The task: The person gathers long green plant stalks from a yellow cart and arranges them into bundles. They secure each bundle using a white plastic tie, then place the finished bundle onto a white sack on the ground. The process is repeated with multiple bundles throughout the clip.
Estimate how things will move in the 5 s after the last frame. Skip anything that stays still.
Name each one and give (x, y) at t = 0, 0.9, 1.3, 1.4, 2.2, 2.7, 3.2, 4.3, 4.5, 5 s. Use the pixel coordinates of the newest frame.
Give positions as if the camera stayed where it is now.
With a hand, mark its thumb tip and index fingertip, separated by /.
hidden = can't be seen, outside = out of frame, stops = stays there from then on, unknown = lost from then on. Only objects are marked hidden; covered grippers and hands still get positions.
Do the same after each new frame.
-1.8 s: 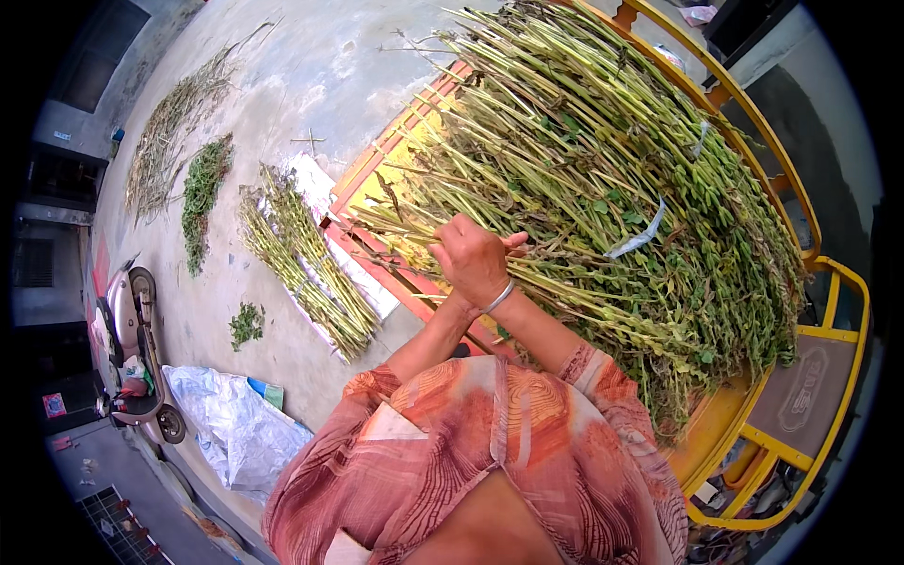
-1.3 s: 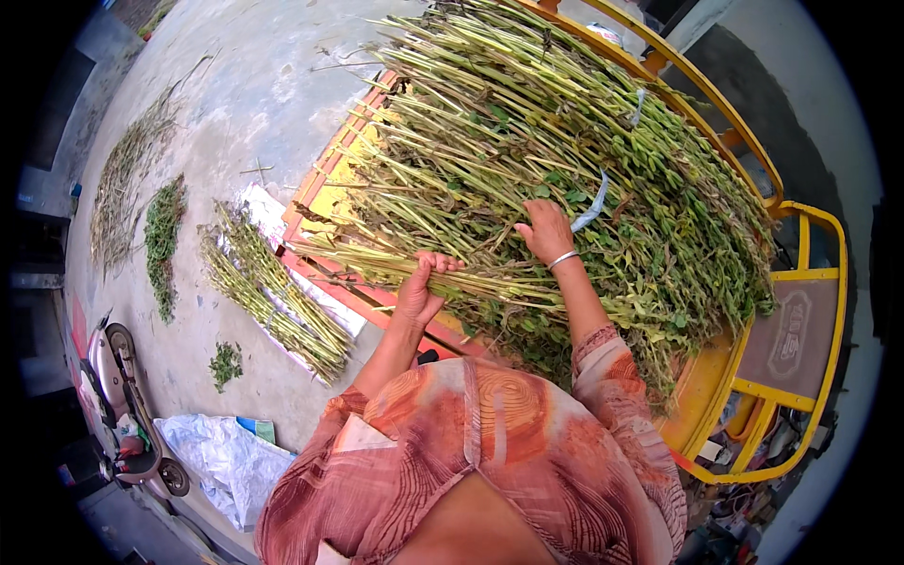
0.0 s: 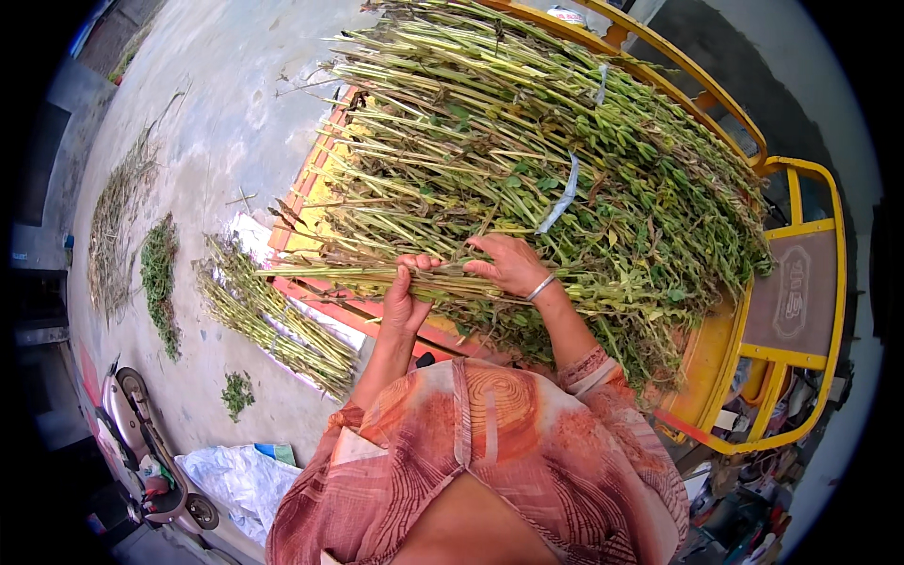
bundle of green sesame stalks: (487, 287) (483, 286) (476, 280) (471, 279) (478, 284) (468, 274) (555, 265) (686, 36) (696, 9) (574, 118)
left hand: (401, 263)/(414, 261) (404, 256)/(405, 267) (406, 254)/(408, 264) (408, 255)/(409, 264) (415, 260)/(421, 234) (419, 272)/(431, 240) (480, 216)/(475, 206) unknown
right hand: (466, 271)/(478, 252) (539, 237)/(542, 230) (518, 204)/(526, 196) (516, 205)/(522, 199) (608, 305)/(606, 309) (534, 294)/(539, 292) (513, 357)/(526, 324) (786, 309)/(794, 244) (800, 278)/(787, 243) (679, 183)/(693, 173)

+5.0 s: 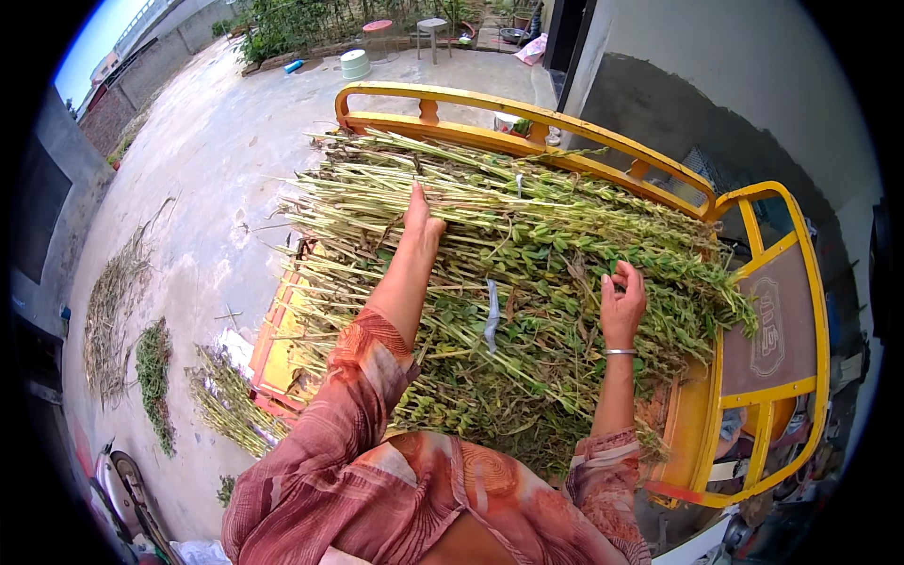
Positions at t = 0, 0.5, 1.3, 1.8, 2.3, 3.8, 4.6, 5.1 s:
bundle of green sesame stalks: (516, 233) (507, 224) (511, 202) (479, 228) (479, 228) hidden hidden hidden
left hand: (421, 180)/(438, 183) (429, 185)/(445, 192) (341, 435)/(343, 432) (373, 435)/(376, 437) (377, 441)/(381, 442) (318, 382)/(332, 385) (302, 379)/(318, 378) (305, 372)/(323, 379)
right hand: (610, 281)/(626, 266) (499, 247)/(516, 198) (521, 221)/(541, 181) (478, 425)/(483, 409) (435, 397)/(442, 371) (419, 379)/(420, 366) (423, 399)/(426, 392) (431, 369)/(436, 351)

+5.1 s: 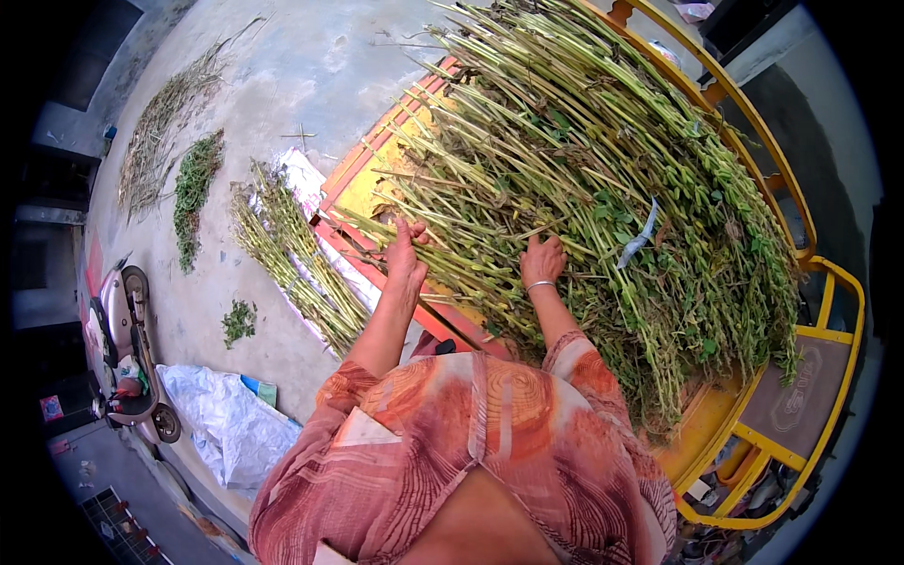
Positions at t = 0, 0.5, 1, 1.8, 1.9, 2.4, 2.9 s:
bundle of green sesame stalks: (466, 275) (476, 267) (475, 277) (483, 269) (478, 265) (478, 261) (485, 266)
left hand: (397, 215)/(414, 229) (412, 216)/(430, 207) (414, 215)/(419, 229) (407, 219)/(414, 227) (408, 216)/(415, 226) (419, 220)/(421, 217) (428, 229)/(433, 214)
right hand: (527, 254)/(539, 237) (507, 260)/(515, 254) (510, 226)/(525, 214) (510, 229)/(515, 218) (521, 220)/(535, 203) (518, 235)/(534, 228) (512, 266)/(518, 259)

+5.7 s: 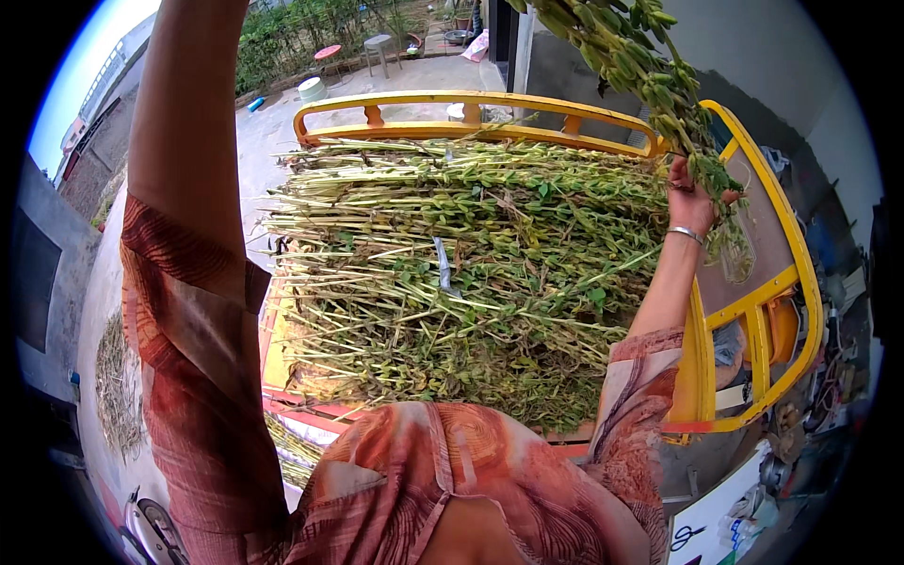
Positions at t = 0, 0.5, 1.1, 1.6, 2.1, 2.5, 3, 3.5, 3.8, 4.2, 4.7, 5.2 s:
bundle of green sesame stalks: (600, 35) (475, 202) (465, 200) (444, 198) (450, 194) (462, 190) (451, 198) (451, 198) (451, 198) hidden hidden hidden
single green sesame stalk: hidden hidden hidden hidden hidden hidden (538, 319) (480, 342) (469, 377) (447, 382) (443, 342) (434, 242)
right hand: (736, 186)/(700, 150) (623, 202)/(607, 202) (554, 225)/(567, 184) (482, 220)/(472, 159) (476, 221)/(466, 172) (474, 207)/(470, 155) (477, 381)/(482, 365) (449, 351)/(454, 338) (446, 376)/(454, 366) (444, 392)/(442, 372) (445, 352)/(446, 328) (570, 259)/(568, 241)

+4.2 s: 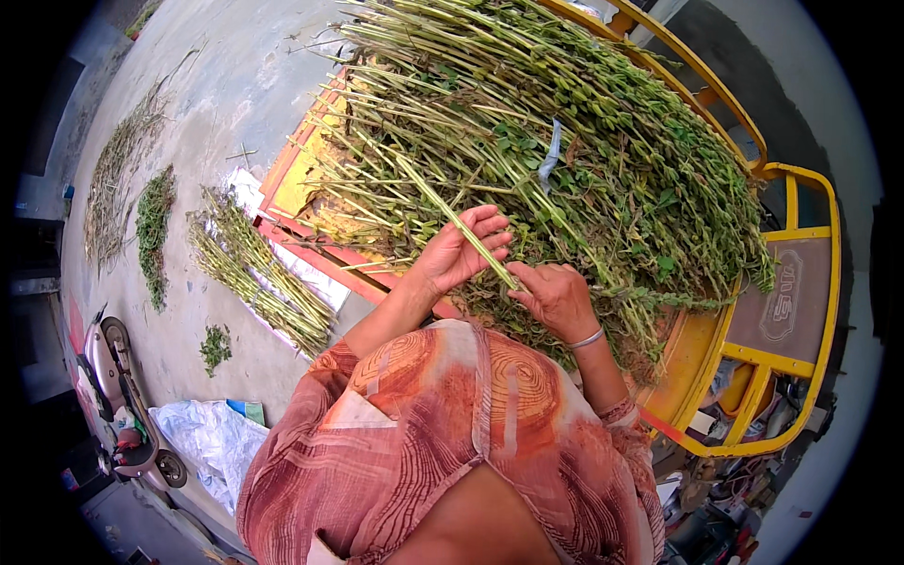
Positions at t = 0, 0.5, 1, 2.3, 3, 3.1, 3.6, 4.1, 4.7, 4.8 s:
single green sesame stalk: (511, 282) (534, 240) (563, 127) hidden hidden hidden hidden hidden hidden hidden
thin brownish stalk: hidden hidden hidden hidden (532, 197) (537, 195) (540, 141) (534, 109) hidden hidden
left hand: (466, 213)/(492, 209) (456, 220)/(465, 207) (436, 47)/(449, 51) (432, 201)/(421, 197) (498, 154)/(490, 164) (497, 149)/(493, 161) (504, 110)/(508, 118) (416, 83)/(416, 81) (386, 294)/(391, 293) (387, 284)/(392, 283)
right hand: (509, 295)/(516, 272) (525, 250)/(541, 226) (675, 222)/(686, 206) (633, 130)/(648, 113) (567, 228)/(586, 216) (566, 235)/(582, 225) (640, 204)/(645, 194) (647, 147)/(658, 132) (453, 271)/(452, 243) (448, 268)/(445, 237)

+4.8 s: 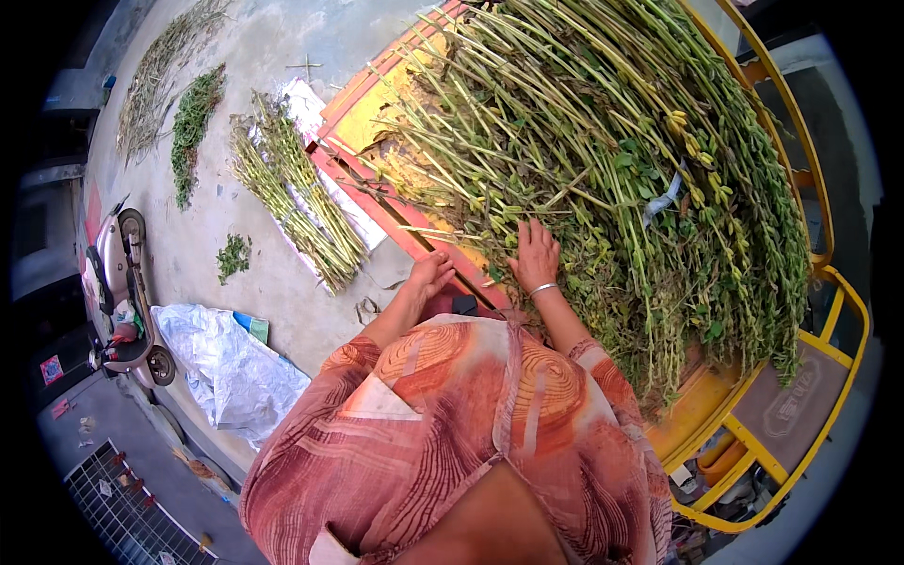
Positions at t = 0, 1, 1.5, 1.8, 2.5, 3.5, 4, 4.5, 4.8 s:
small bunch of podded stalks: hidden (495, 235) (495, 231) (492, 227) (483, 214) (494, 192) (545, 132) (791, 174) hidden
left hand: (443, 252)/(447, 250) (415, 159)/(430, 167) (427, 160)/(444, 171) (404, 160)/(423, 159) (409, 145)/(422, 149) (395, 116)/(411, 130) outside unknown
right hand: (515, 258)/(523, 226) (546, 281)/(557, 264) (552, 248)/(564, 235) (558, 243)/(563, 235) (560, 208)/(573, 192) (580, 245)/(582, 236) (556, 352)/(580, 342) (625, 276)/(743, 252) unknown

